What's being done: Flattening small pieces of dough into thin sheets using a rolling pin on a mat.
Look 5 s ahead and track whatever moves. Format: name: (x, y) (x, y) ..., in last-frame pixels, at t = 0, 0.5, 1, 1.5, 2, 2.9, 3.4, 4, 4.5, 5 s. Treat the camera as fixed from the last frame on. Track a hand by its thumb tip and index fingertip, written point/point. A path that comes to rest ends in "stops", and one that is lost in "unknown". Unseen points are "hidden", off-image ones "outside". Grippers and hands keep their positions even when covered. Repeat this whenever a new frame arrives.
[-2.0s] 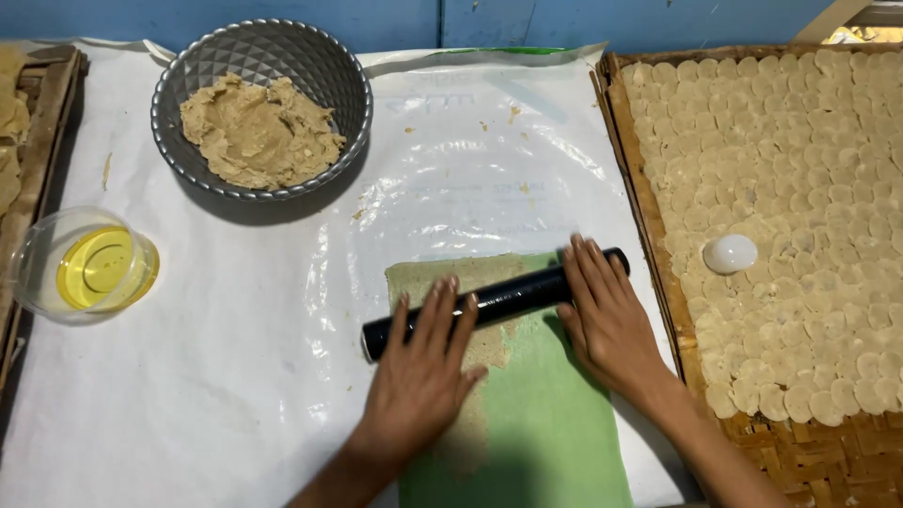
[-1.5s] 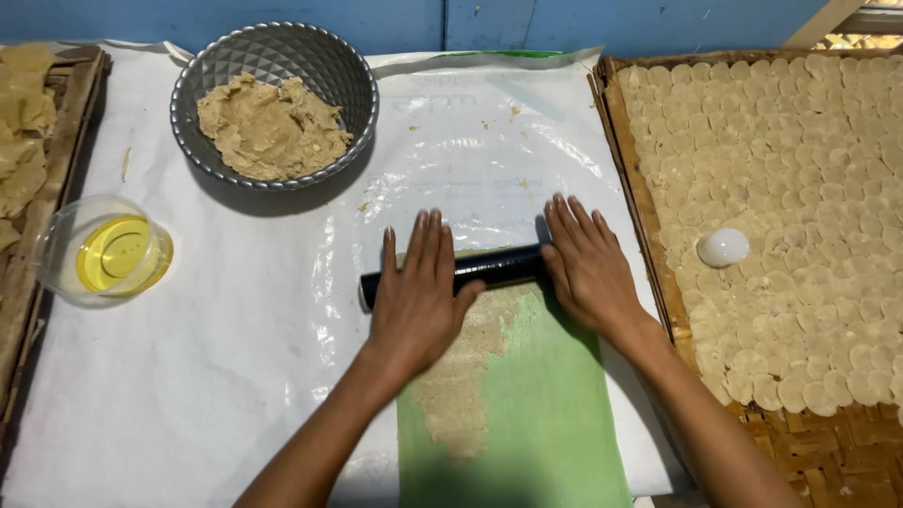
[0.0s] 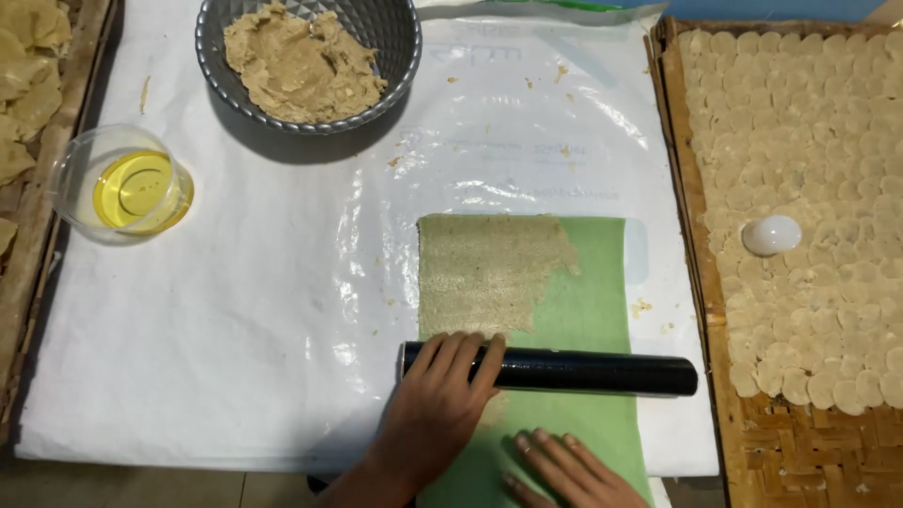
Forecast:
black rolling pin: (550, 370) (494, 267) (493, 286) (505, 368) (492, 355) (493, 404) (456, 218) (444, 182) (434, 175) (434, 176)
green mat with a thin dough sheet: (528, 368) (520, 316) (520, 307) stops
left hand: (486, 380)/(495, 337) (446, 295)/(442, 251) (460, 301)/(422, 242) (466, 454)/(437, 393) (440, 377)/(427, 331) (451, 439)/(438, 393) (423, 254)/(406, 215) (411, 221)/(392, 188) (405, 213)/(385, 184) (404, 211)/(387, 181)
right hand: (535, 491)/(507, 462) (510, 498)/(506, 376) (511, 277)/(523, 221) (543, 444)/(541, 383) (526, 334)/(530, 296) (524, 505)/(534, 434) (531, 448)/(533, 436) (329, 48)/(362, 48) (344, 43)/(364, 40) (331, 42)/(366, 52)

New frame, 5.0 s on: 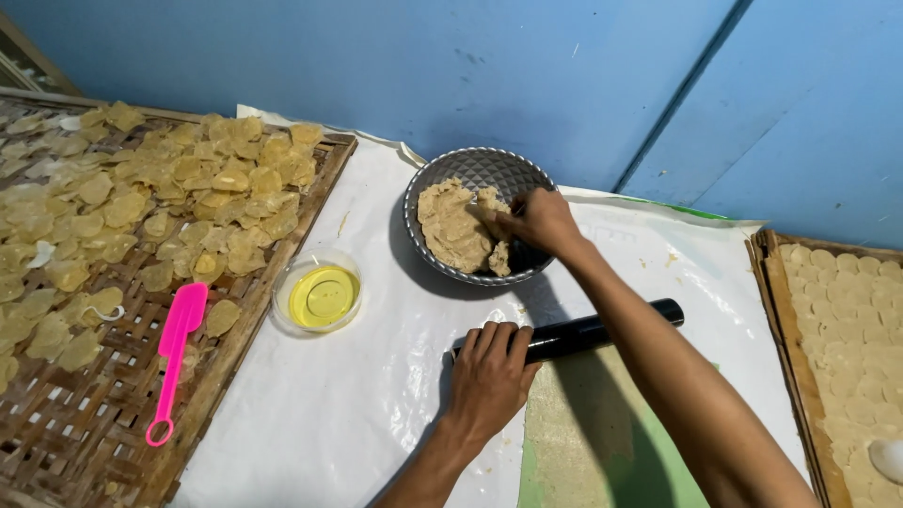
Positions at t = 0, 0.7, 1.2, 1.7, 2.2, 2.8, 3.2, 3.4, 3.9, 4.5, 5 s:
black rolling pin: (569, 336) (571, 336) (570, 338) (572, 336) (573, 344) (591, 341) (594, 338) (594, 337) (622, 366) (646, 416) (657, 426)
green mat with a thin dough sheet: (621, 454) (621, 454) (621, 454) (621, 454) (621, 454) (621, 454) (621, 454) (621, 454) (612, 502) outside outside
small piece of dough: (488, 212) (492, 206) (504, 201) (531, 211) (784, 407) (821, 429) (815, 414) (811, 422) (814, 458) stops
left hand: (536, 359)/(528, 332) (537, 361)/(529, 331) (537, 361)/(529, 332) (537, 366)/(532, 335) (542, 371)/(535, 340) (552, 373)/(538, 338) (552, 375)/(538, 340) (549, 375)/(534, 342) (567, 399)/(558, 357) (604, 422)/(612, 385) (610, 464)/(625, 409)
right hand: (495, 219)/(516, 228) (513, 214)/(513, 208) (517, 236)/(523, 206) (539, 220)/(535, 198) (714, 374)/(716, 355) (697, 403)/(691, 386) (698, 406)/(693, 386) (706, 410)/(693, 385) (719, 391)/(712, 379) (700, 393)/(700, 367) (704, 431)/(717, 381)

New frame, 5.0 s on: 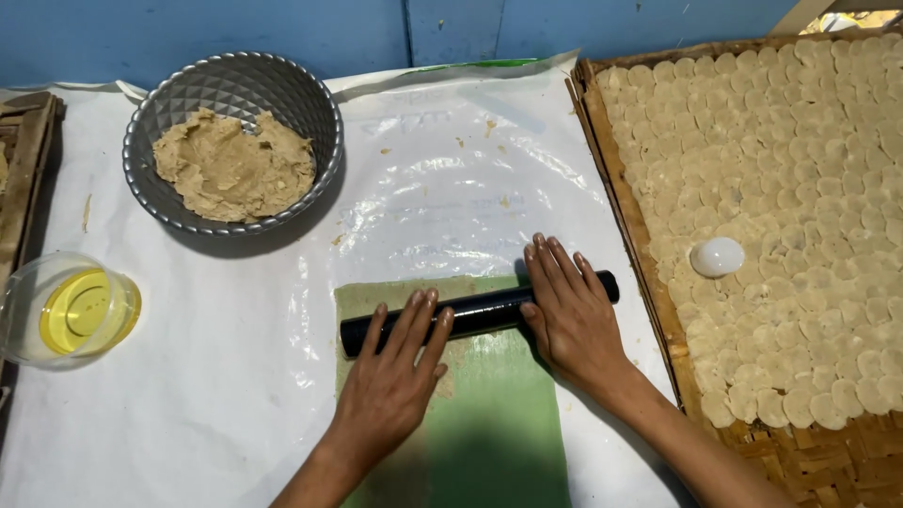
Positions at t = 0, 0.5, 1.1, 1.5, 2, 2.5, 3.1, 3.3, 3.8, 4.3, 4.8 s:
black rolling pin: (480, 313) (488, 343) (478, 323) (494, 355) (498, 354) (485, 304) (488, 300) (490, 287) (485, 277) (483, 305) (499, 353)
left hand: (445, 365)/(445, 309) (459, 366)/(454, 319) (472, 331)/(441, 283) (470, 422)/(457, 363) (474, 377)/(466, 332) (476, 290)/(445, 248) (479, 278)/(447, 238) (479, 243)/(449, 201) (473, 307)/(458, 260) (474, 315)/(441, 263) (478, 403)/(461, 349)
right hand: (521, 303)/(529, 248) (545, 353)/(542, 311) (531, 281)/(529, 246) (547, 380)/(553, 322) (553, 362)/(552, 329) (514, 274)/(512, 238) (517, 265)/(518, 227) (519, 229)/(528, 198) (552, 191)/(547, 173) (511, 259)/(523, 218) (544, 369)/(549, 312)

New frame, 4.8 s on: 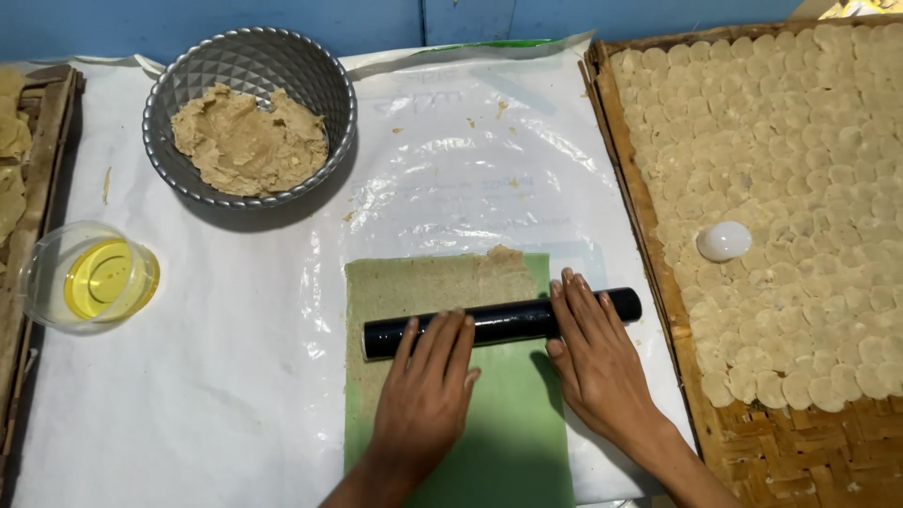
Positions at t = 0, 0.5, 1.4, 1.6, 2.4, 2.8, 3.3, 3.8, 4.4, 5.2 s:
black rolling pin: (502, 322) (495, 268) (507, 318) (507, 334) (507, 316) (513, 351) (500, 305) (501, 268) (498, 256) (499, 234)
left hand: (480, 370)/(465, 317) (479, 249)/(450, 207) (500, 366)/(470, 304) (499, 389)/(473, 329) (488, 360)/(461, 297) (475, 379)/(465, 347) (462, 327)/(456, 289) (481, 261)/(451, 219) (479, 263)/(447, 213) (485, 215)/(460, 176)
right hand: (548, 337)/(554, 281) (524, 238)/(531, 198) (548, 339)/(561, 283) (553, 362)/(564, 307) (548, 325)/(557, 274) (569, 367)/(566, 331) (546, 320)/(549, 286) (526, 255)/(531, 212) (523, 253)/(530, 205) (525, 174)/(539, 149)

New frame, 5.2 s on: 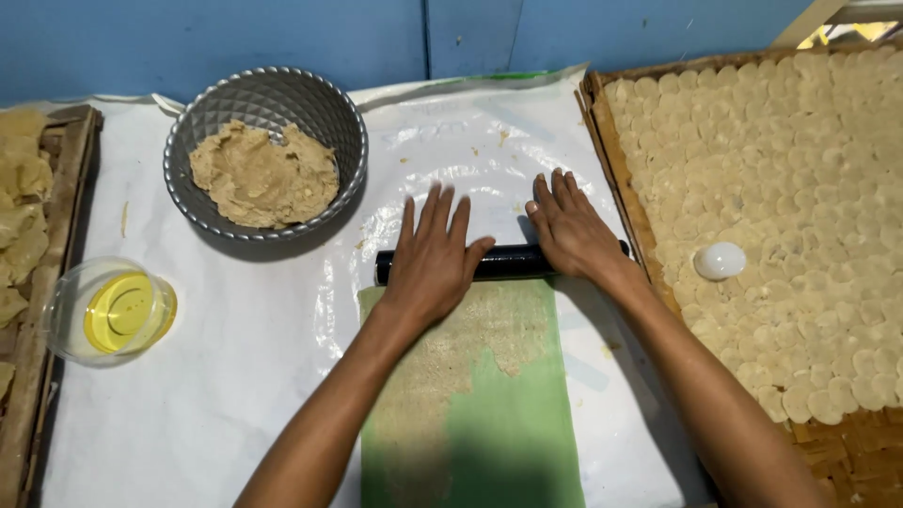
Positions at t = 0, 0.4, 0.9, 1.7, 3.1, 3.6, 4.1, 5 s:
black rolling pin: (504, 261) (511, 245) (505, 228) (506, 223) (507, 231) (507, 272) (509, 292) (504, 308)
small piece of dough: hidden hidden (503, 235) (500, 230) (519, 293) (513, 281) (505, 263) (505, 263)
left hand: (491, 243)/(465, 207) (466, 242)/(472, 228) (462, 197)/(448, 211) (463, 192)/(449, 209) (486, 243)/(469, 215) (482, 301)/(464, 260) (486, 309)/(476, 256) (493, 321)/(464, 271)
right hand: (527, 204)/(539, 180) (570, 185)/(552, 178) (537, 245)/(531, 228) (520, 233)/(515, 221) (528, 293)/(529, 281) (562, 296)/(558, 284) (535, 276)/(533, 235) (532, 302)/(536, 256)

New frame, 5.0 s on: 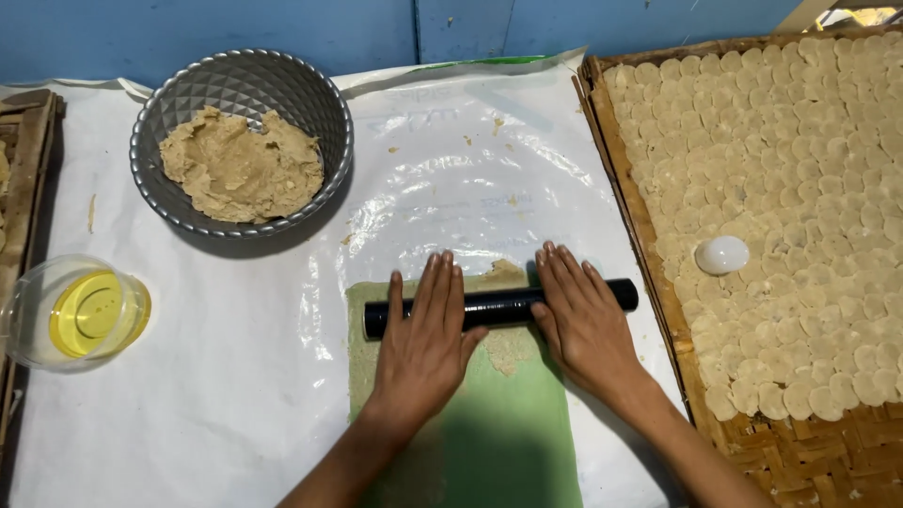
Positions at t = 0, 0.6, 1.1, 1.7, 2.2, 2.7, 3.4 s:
black rolling pin: (501, 308) (501, 260) (497, 226) (495, 223) (498, 219) (508, 226) (525, 282)
small piece of dough: (505, 271) (505, 271) (505, 271) (482, 252) (566, 282) (570, 327) hidden
left hand: (489, 322)/(458, 268) (480, 258)/(470, 218) (460, 208)/(454, 210) (459, 191)/(444, 212) (464, 193)/(447, 214) (477, 215)/(458, 216) (491, 305)/(494, 261)
right hand: (530, 300)/(535, 252) (528, 195)/(536, 168) (553, 225)/(546, 208) (525, 230)/(513, 209) (571, 264)/(567, 241) (564, 300)/(561, 289) (610, 327)/(593, 311)

